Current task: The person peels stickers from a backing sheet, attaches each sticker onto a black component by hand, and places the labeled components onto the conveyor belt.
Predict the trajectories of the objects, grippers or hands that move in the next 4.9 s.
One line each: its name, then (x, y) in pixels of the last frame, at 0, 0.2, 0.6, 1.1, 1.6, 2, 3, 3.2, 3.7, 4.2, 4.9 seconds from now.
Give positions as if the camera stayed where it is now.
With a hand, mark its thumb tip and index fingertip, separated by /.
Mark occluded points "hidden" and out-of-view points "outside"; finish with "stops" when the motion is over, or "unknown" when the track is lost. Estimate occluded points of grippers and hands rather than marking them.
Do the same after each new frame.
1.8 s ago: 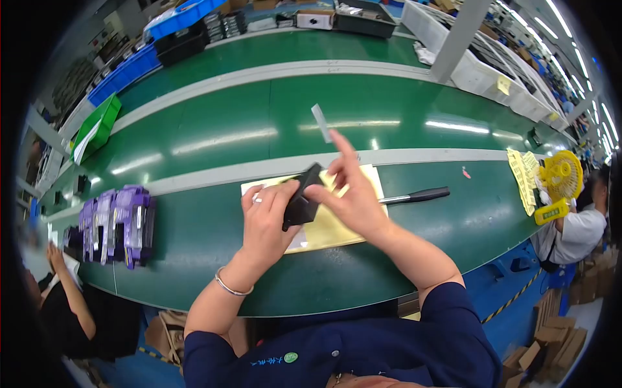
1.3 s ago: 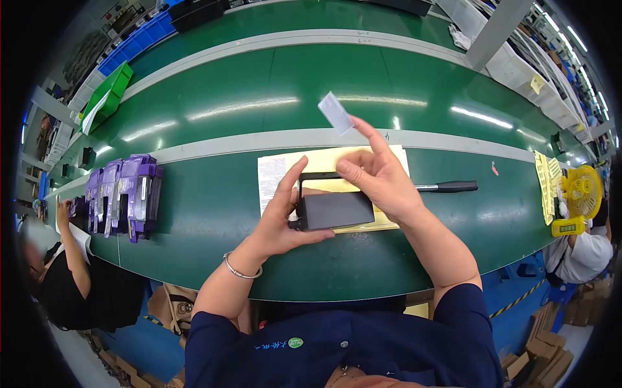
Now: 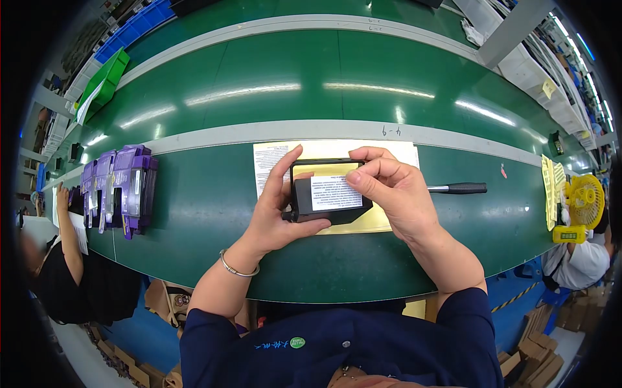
black component with bracket: (328, 192) (329, 191) (328, 191) (326, 190) (327, 186) (317, 184) (142, 95) stops
white printed sticker: (335, 193) (335, 193) (335, 192) (333, 192) (334, 192) (320, 189) (262, 95) (262, 95) (262, 95) (262, 95) hidden
white printed sticker: hidden hidden hidden hidden hidden hidden (311, 196) (311, 196) (311, 196) (311, 196) (381, 103)
left hand: (324, 227)/(297, 148) (322, 228)/(297, 149) (324, 227)/(298, 149) (325, 226)/(296, 149) (324, 225)/(300, 153) (323, 215)/(295, 150) (305, 156)/(303, 129) (311, 213)/(312, 174) (310, 212)/(313, 175) (307, 209)/(312, 180) (310, 217)/(313, 181)
right hand: (349, 180)/(350, 184) (348, 180)/(349, 184) (347, 180)/(348, 185) (345, 184)/(347, 184) (345, 189)/(356, 153) (318, 225)/(319, 166) (326, 205)/(329, 174) (326, 205)/(329, 176) (328, 197)/(328, 177) (326, 198)/(327, 184) (401, 123)/(402, 111)

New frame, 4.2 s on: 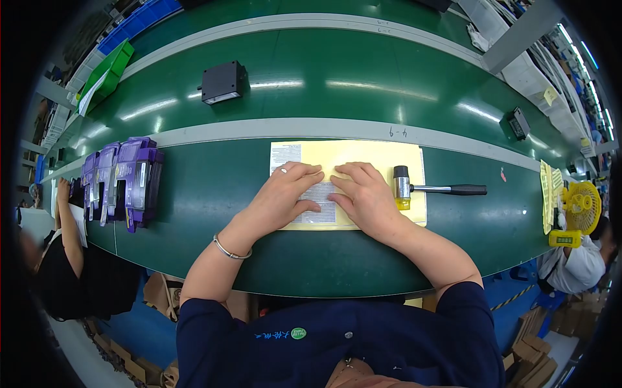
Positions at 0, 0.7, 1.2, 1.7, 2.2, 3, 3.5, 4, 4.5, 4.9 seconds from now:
black component with bracket: (517, 124) (517, 124) (501, 107) (455, 87) (347, 183) (378, 189) (378, 186) (376, 186) (379, 182) (372, 182)
white printed sticker: (320, 191) (393, 107) (522, 104) (493, 85) (415, 85) (378, 199) (370, 198) (369, 197) stops
left hand: (315, 206)/(321, 178) (318, 213)/(322, 178) (324, 215)/(321, 183) (329, 207)/(324, 171) (343, 208)/(317, 156) (357, 224)/(344, 158) (359, 222)/(345, 156) stops
right hand: (334, 195)/(335, 182) (410, 127)/(411, 115) (488, 103)/(516, 107) (462, 88)/(480, 93) (390, 195)/(418, 111) (398, 184)/(394, 186) (386, 188)/(386, 192) unknown

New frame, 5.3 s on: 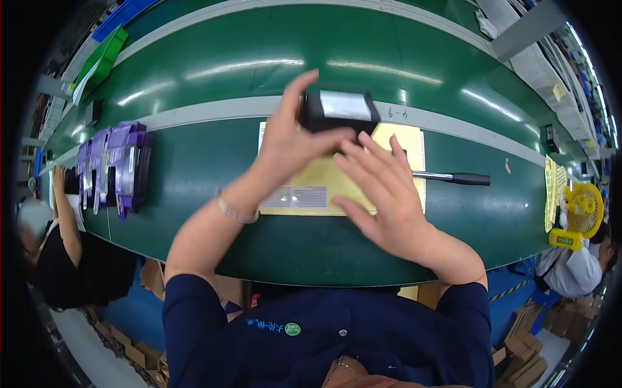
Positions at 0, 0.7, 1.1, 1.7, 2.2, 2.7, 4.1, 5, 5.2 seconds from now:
black component with bracket: (339, 113) (147, 91) stops
black component with bracket: (549, 139) (549, 139) (549, 139) (549, 139) (537, 117) (530, 108) (377, 203) (367, 174) (371, 173)
white printed sticker: (345, 106) (278, 77) (278, 77) hidden hidden hidden hidden hidden hidden
white printed sticker: (309, 197) (309, 197) (309, 197) (464, 69) (556, 131) (556, 119) (385, 83) (362, 183) (362, 182)
left hand: (342, 137)/(317, 80) (305, 206)/(313, 173) (302, 217)/(312, 176) (315, 213)/(310, 179) (315, 206)/(312, 178) (318, 208)/(312, 178) (342, 227)/(346, 151) (334, 210)/(326, 136) unknown
right hand: (339, 204)/(335, 164) (327, 200)/(327, 176) (324, 202)/(325, 193) (467, 87)/(471, 84) (539, 127)/(547, 131) (531, 121)/(548, 125) (378, 160)/(383, 121) (379, 179)/(381, 180) (379, 178)/(381, 179)

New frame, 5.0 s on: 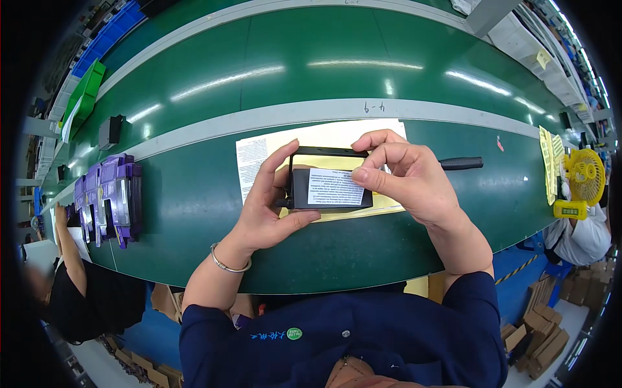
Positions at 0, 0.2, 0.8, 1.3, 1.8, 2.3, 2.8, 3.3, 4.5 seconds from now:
black component with bracket: (330, 179) (330, 177) (329, 179) (314, 171) (245, 76) (32, 186) stops
white printed sticker: (335, 187) (335, 187) (333, 189) (314, 179) (260, 91) (220, 101) stops
mallet with yellow tip: (448, 164) (448, 164) (448, 164) (448, 164) (448, 164) (448, 164) (410, 170) (362, 179) (375, 176)
yellow sticker backing sheet: (323, 164) (323, 164) (323, 164) (323, 164) (323, 164) (323, 164) (325, 171) (328, 169) (339, 170)
right hand: (355, 180)/(358, 181) (354, 179)/(357, 180) (351, 184)/(356, 175) (325, 217)/(320, 163) (336, 180)/(336, 149) (324, 182)/(326, 148) (418, 175)/(413, 164) (380, 182)/(372, 172) (277, 155)/(273, 139)

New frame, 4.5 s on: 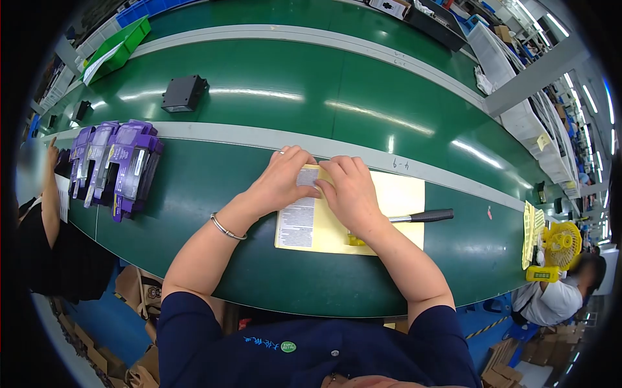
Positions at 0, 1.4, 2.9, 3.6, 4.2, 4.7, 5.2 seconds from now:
white printed sticker: (308, 177) (303, 180) (501, 94) (315, 170) (278, 197) (334, 104) (476, 99)
left hand: (315, 192)/(311, 171) (310, 190)/(309, 164) (305, 176)/(294, 138) (322, 194)/(328, 184) (335, 197)/(344, 198) (334, 195)/(342, 189) (316, 171)/(322, 159)
right hand: (322, 182)/(323, 167) (319, 187)/(317, 181) (471, 151)/(480, 113) (375, 244)/(356, 183) (344, 270)/(329, 206) (364, 206)/(370, 132) (458, 162)/(481, 115)

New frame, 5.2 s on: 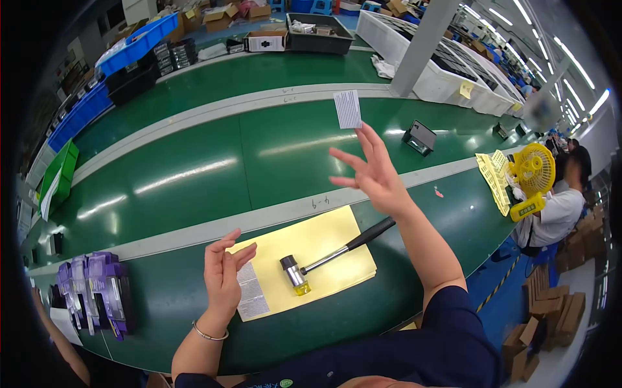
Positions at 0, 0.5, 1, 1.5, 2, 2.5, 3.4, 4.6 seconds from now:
black component with bracket: (420, 138) (420, 138) (387, 132) (262, 258) (278, 273) (272, 267) (275, 269) (269, 268)
white printed sticker: (348, 109) (321, 137) (397, 104) (273, 182) (268, 214) (284, 266) (282, 273) (280, 269)
left hand: (233, 254)/(234, 242) (231, 256)/(228, 241) (235, 255)/(228, 239) (260, 272)/(247, 245) (282, 294)/(246, 249) (281, 294)/(246, 249) (282, 294)/(249, 252) (279, 288)/(244, 253)
right hand: (359, 180)/(361, 122) (340, 201)/(336, 144) (374, 137)/(398, 114) (292, 251)/(295, 188) (295, 249)/(289, 215) (297, 255)/(299, 257) (296, 264)/(296, 263) (286, 279)/(284, 246)

